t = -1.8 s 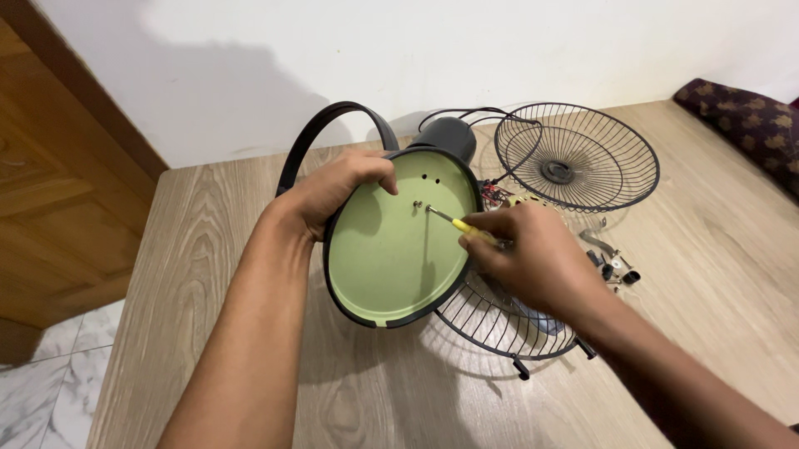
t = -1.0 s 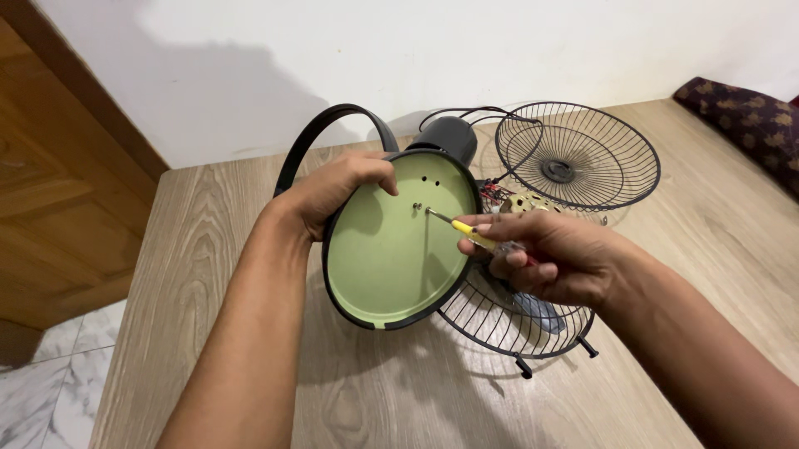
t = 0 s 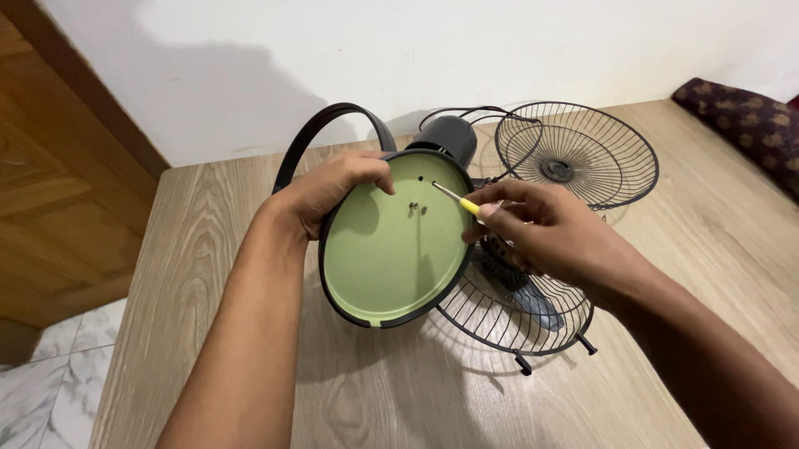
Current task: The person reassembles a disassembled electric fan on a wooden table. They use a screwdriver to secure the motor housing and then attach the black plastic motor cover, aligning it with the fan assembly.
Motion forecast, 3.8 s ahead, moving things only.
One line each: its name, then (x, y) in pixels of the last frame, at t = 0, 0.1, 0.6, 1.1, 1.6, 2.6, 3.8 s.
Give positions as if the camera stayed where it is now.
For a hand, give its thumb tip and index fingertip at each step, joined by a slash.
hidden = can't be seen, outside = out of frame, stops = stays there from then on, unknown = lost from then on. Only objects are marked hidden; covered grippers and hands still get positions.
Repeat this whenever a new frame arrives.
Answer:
black fan stand with round base: (397, 238) (397, 238) (397, 242) (397, 223) (339, 214) (323, 269) (322, 270)
yellow and red screwdriver: (481, 212) (485, 217) (479, 231) (523, 187) (532, 208) (506, 259) (505, 273)
left hand: (388, 182)/(390, 183) (388, 183)/(392, 180) (390, 187)/(396, 184) (389, 164)/(389, 175) (380, 224)/(372, 182) (390, 263)/(369, 217) (390, 266)/(378, 222)
right hand: (484, 214)/(468, 209) (472, 232)/(466, 207) (465, 243)/(456, 220) (526, 189)/(507, 205) (532, 200)/(513, 216) (507, 261)/(493, 271) (506, 273)/(493, 282)

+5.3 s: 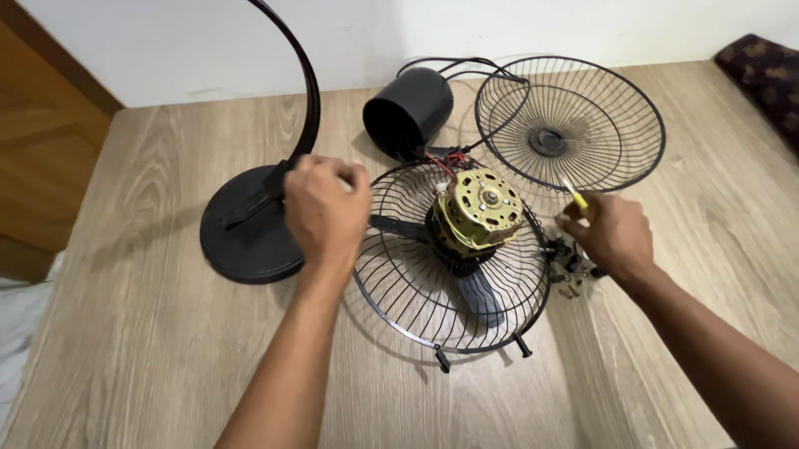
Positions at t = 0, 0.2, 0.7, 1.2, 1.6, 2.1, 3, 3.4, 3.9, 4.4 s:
yellow and red screwdriver: (581, 202) (576, 212) (573, 209) (608, 181) (610, 200) (594, 204) (577, 189) (571, 200) (567, 205) (580, 203)
bent silver metal bracket: hidden hidden hidden (553, 199) (545, 217) (519, 224) (502, 174) (499, 176) stops
left hand: (354, 166)/(349, 180) (389, 164)/(380, 172) (419, 178)/(421, 174) (472, 161)/(484, 137) (510, 235)/(521, 210) (495, 251)/(491, 229) (465, 188)/(468, 162) (464, 192)/(470, 163) (467, 197)/(470, 170) (466, 193)/(468, 169)
right hand: (559, 222)/(572, 212) (562, 228)/(572, 218) (560, 223)/(568, 213) (572, 207)/(565, 203) (565, 218)/(558, 219) (551, 208)/(537, 197) (530, 193)/(531, 186) (525, 208)/(522, 199) (522, 212)/(519, 205) (536, 212)/(535, 203)

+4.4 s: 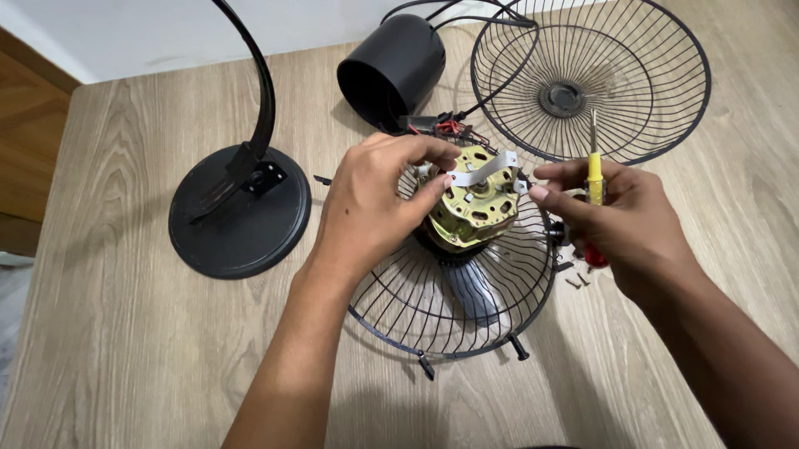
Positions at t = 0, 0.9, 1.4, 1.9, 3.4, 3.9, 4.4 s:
yellow and red screwdriver: (595, 186) (578, 163) (547, 173) (548, 180) (562, 172) (645, 222) (649, 261)
bent silver metal bracket: (488, 168) (511, 174) (486, 183) (482, 183) (486, 174) stops
left hand: (450, 181)/(452, 152) (438, 184)/(447, 160) (443, 207)/(455, 139) (448, 210)/(481, 138) (471, 204)/(480, 155) (481, 207)/(479, 158) (482, 209)/(482, 155)
right hand: (539, 197)/(541, 184) (528, 164)/(540, 156) (510, 174)/(512, 155) (506, 181)/(512, 166) (516, 178)/(518, 162) (596, 237)/(602, 235) (604, 276)/(619, 267)

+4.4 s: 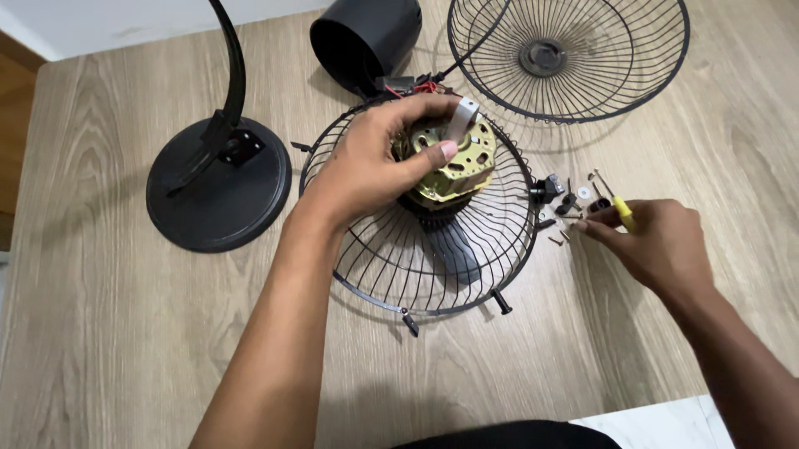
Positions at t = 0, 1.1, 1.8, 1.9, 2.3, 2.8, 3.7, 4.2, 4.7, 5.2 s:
yellow and red screwdriver: (624, 213) (596, 136) (532, 92) (529, 90) (523, 82) (511, 82) (555, 83) (582, 63) (575, 58) (573, 55)
small metal screw: (576, 224) (539, 122) (482, 118) (483, 119) (483, 119) (483, 120) hidden hidden hidden hidden
right hand: (582, 230)/(596, 222) (547, 129)/(543, 136) (485, 118)/(483, 106) (488, 122)/(489, 111) (486, 121)/(489, 107) (489, 117)/(486, 100) (555, 108)/(549, 59) (604, 48)/(667, 12) (584, 55)/(643, 8) (577, 53)/(634, 3)

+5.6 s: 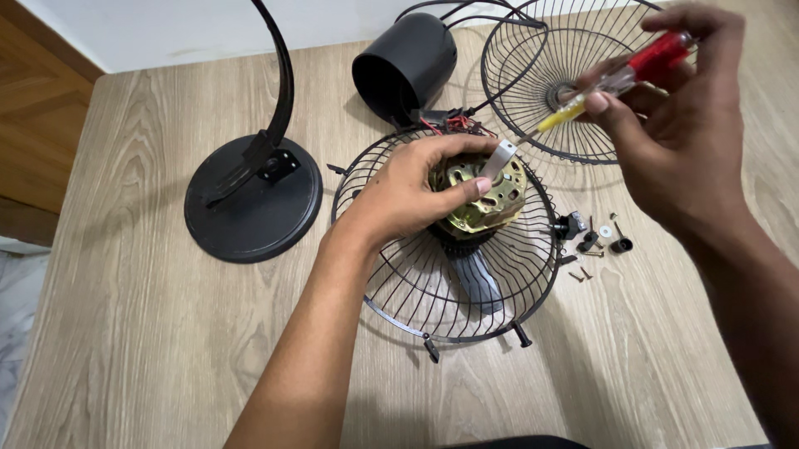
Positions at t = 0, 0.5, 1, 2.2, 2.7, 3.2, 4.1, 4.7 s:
yellow and red screwdriver: (599, 92) (571, 83) (552, 80) (568, 79) (545, 84) (545, 80) (588, 87) (578, 82)
right hand: (596, 85)/(651, 34) (566, 74)/outside (564, 61)/(581, 12) (565, 41)/(613, 5) (546, 72)/(576, 4) (539, 66)/(580, 0) (597, 59)/(666, 18) (579, 67)/(644, 15)

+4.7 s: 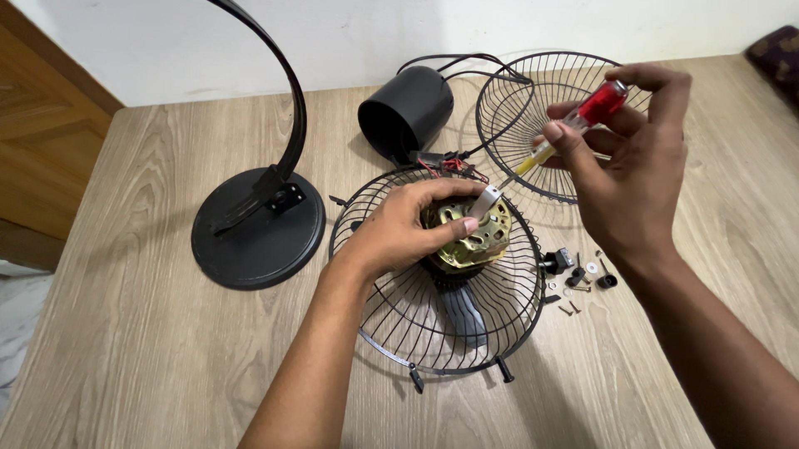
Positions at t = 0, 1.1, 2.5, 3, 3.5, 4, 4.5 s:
yellow and red screwdriver: (562, 133) (558, 131) (532, 130) (541, 133) (543, 131) (544, 135) (548, 136)
right hand: (563, 121)/(616, 80) (575, 124)/(600, 69) (529, 131)/(553, 73) (517, 154)/(561, 83) (514, 153)/(562, 83) (536, 147)/(568, 83) (527, 146)/(583, 81)

